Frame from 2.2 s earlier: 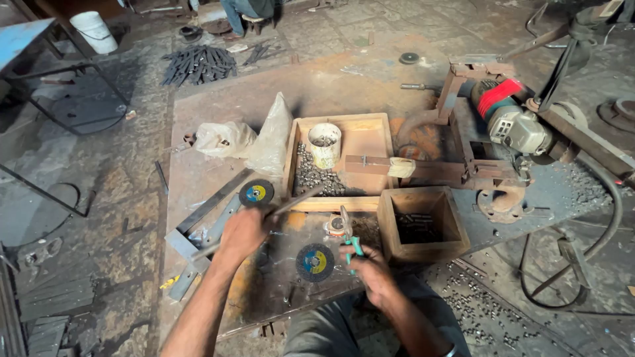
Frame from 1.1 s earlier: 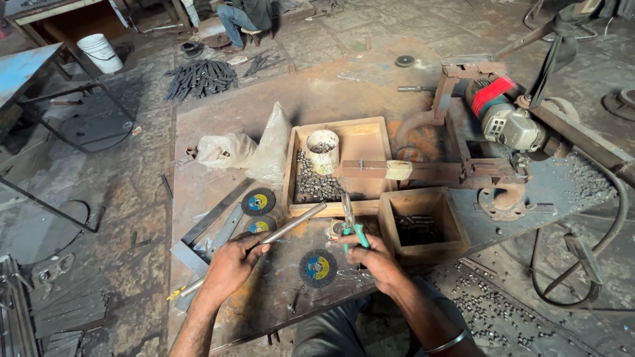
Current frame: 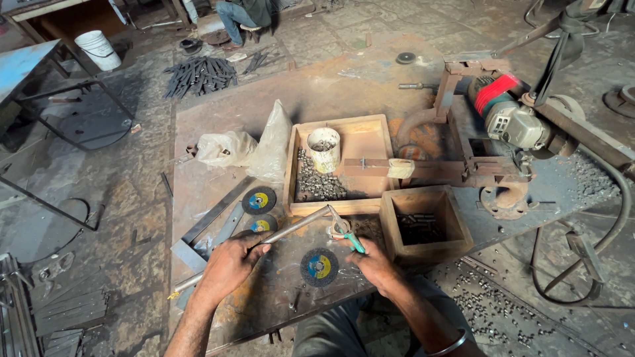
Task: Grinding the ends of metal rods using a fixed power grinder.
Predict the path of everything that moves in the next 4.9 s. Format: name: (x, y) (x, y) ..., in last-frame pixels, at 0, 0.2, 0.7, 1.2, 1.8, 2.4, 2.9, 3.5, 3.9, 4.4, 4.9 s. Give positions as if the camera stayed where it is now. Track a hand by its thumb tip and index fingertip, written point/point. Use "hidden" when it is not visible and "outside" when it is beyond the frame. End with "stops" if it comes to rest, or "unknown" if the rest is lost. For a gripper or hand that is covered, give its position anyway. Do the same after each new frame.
long steel rod: (254, 248) (254, 249) (245, 270) (270, 266) (439, 231) (434, 242) (338, 238) (333, 266) (345, 267) (376, 270) (370, 260)
green-handled pliers: (346, 232) (345, 232) (344, 204) (342, 249) hidden hidden (353, 254) stops
left hand: (270, 249)/(271, 233) (270, 248)/(271, 235) (254, 266)/(254, 263) (279, 263)/(279, 254) (464, 212)/(460, 209) (454, 235)/(449, 227) (337, 248)/(343, 229) (333, 271)/(335, 254) (351, 268)/(354, 252) (381, 273)/(383, 258) (374, 264)/(380, 246)
right hand: (351, 261)/(338, 245) (350, 256)/(339, 248) (341, 219)/(332, 214) (337, 270)/(347, 263) (387, 341)/(391, 321) outside (434, 249)/(436, 239) (400, 226)/(398, 224) (416, 212)/(413, 213) (465, 210)/(455, 209) (464, 214)/(463, 213)

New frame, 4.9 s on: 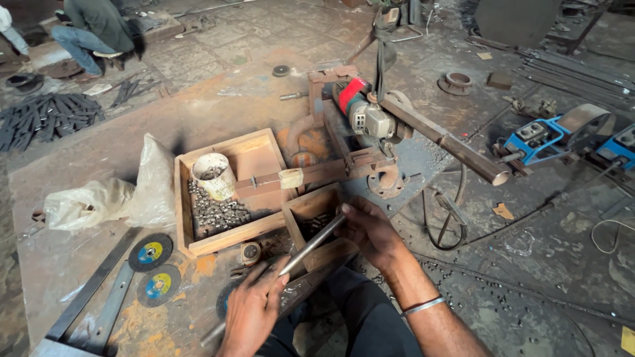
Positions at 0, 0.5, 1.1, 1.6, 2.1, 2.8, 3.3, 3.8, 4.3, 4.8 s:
long steel rod: (279, 275) (294, 185) (314, 164) stops
left hand: (283, 278)/(286, 258) (307, 187)/(300, 182) (327, 167)/(322, 164) (328, 168)/(327, 164) (340, 165)/(329, 166) stops
right hand: (348, 206)/(347, 206) (549, 208)/(584, 197) (549, 149)/(584, 148) (536, 147)/(569, 145) (464, 163)/(486, 156) (440, 194)/(465, 186) (436, 195)/(459, 182) stops

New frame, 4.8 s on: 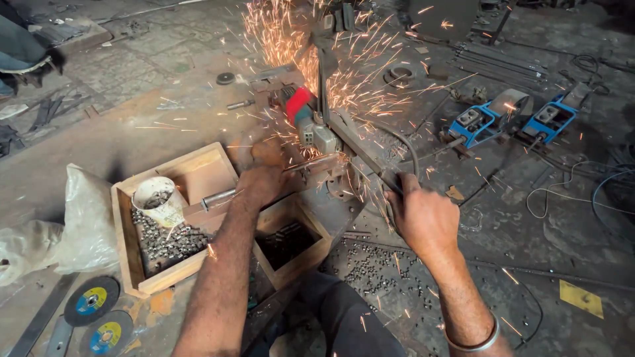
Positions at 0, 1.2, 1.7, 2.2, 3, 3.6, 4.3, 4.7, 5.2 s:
long steel rod: (271, 178) (269, 179) (269, 179) (270, 177) (254, 181) outside outside (72, 333) (74, 336)
green-handled pliers: (234, 298) (234, 298) (234, 298) (234, 298) (234, 298) (234, 298) (207, 259) (200, 265) (209, 251)
left hand: (292, 175)/(281, 176) (291, 175)/(281, 170) (295, 172)/(277, 173) (291, 175)/(277, 175) (261, 185)/(255, 176) outside (92, 349)/(81, 355) (88, 324)/(78, 323) (91, 325)/(81, 328)
right hand: (386, 194)/(404, 180) (385, 195)/(403, 177) (386, 198)/(402, 182) (404, 177)/(423, 158) (361, 288)/(371, 269) (229, 320)/(223, 296) (214, 266)/(195, 270) (208, 282)/(197, 277) (215, 260)/(211, 257)

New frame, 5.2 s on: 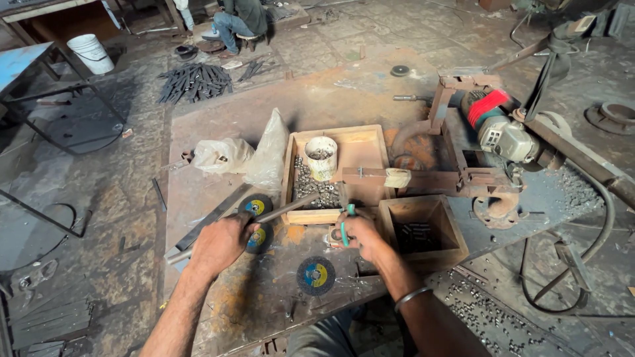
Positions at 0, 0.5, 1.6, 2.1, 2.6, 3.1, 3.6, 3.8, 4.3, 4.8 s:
long steel rod: (245, 227) (249, 242) (438, 218) (452, 213) (427, 248) (368, 247) (356, 267) (357, 266) (361, 261) (365, 263)
green-handled pliers: (346, 213) (343, 220) (395, 255) stops
left hand: (257, 225)/(249, 224) (260, 240)/(251, 239) (450, 211)/(453, 203) (462, 213)/(458, 207) (432, 248)/(437, 238) (373, 248)/(373, 235) (357, 267)/(359, 257) (362, 267)/(362, 257) (366, 263)/(364, 251) (372, 266)/(373, 254)
right hand: (342, 223)/(339, 220) (347, 238)/(342, 236) unknown

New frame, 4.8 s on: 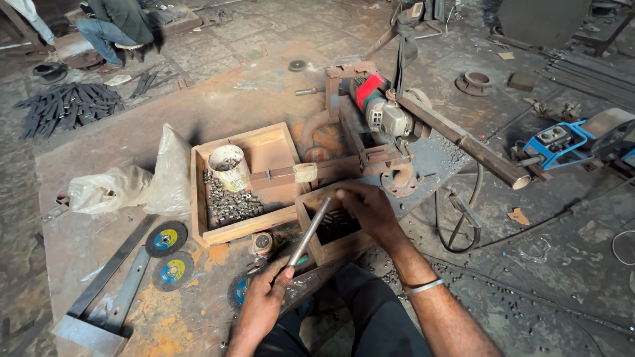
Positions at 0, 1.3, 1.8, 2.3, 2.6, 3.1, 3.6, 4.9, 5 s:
long steel rod: (287, 270) (291, 252) (320, 168) (331, 161) (333, 165) stops
pivoting angle grinder with red band and lever handle: (384, 110) (384, 110) (384, 110) (384, 110) (386, 118) stops
left hand: (293, 271)/(294, 258) (297, 251)/(296, 237) (329, 172)/(322, 172) (342, 165)/(339, 161) (345, 167)/(341, 164) (354, 164)/(344, 167) (355, 165)/(340, 166) (354, 163)/(345, 157) (355, 163)/(342, 161)
right hand: (340, 197)/(334, 190) (367, 198)/(372, 185) (507, 148)/(541, 140) (492, 153)/(525, 143) (478, 159)/(508, 153) (467, 188)/(489, 183) (455, 194)/(481, 187) (455, 199)/(476, 186) (455, 200)/(476, 186)

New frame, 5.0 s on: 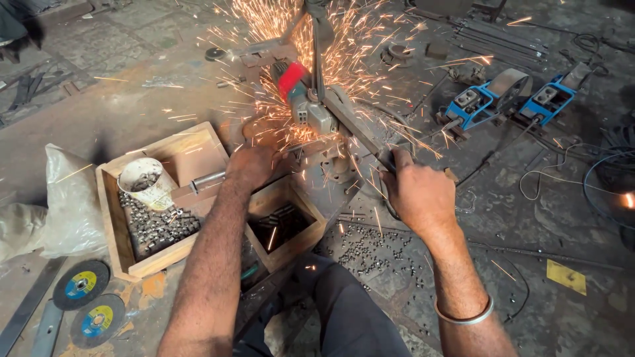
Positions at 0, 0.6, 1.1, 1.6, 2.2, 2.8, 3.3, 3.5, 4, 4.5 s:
long steel rod: (266, 159) (266, 159) (266, 159) (266, 158) (263, 152) (218, 248) (152, 306) (119, 313) (101, 305) (107, 311)
green-handled pliers: (245, 270) (245, 270) (245, 270) (245, 270) (245, 270) (245, 270) (245, 270) (245, 270) (227, 258) (220, 259)
pivoting angle grinder with red band and lever handle: (308, 106) (308, 107) (308, 107) (308, 107) (309, 93) (306, 97) stops
left hand: (285, 154)/(273, 152) (283, 154)/(270, 155) (286, 155)/(270, 160) (286, 154)/(276, 155) (276, 152)/(268, 146) (221, 253)/(221, 239) (157, 305)/(160, 297) (126, 295)/(123, 294) (121, 289)/(122, 292) (116, 303)/(115, 302)
right hand: (382, 176)/(399, 159) (380, 178)/(398, 161) (380, 177)/(397, 162) (380, 182)/(398, 165) (400, 81)/(422, 72) (389, 101)/(407, 97) (241, 272)/(237, 258) (228, 286)/(222, 266) (241, 277)/(238, 269) (218, 264)/(229, 258)

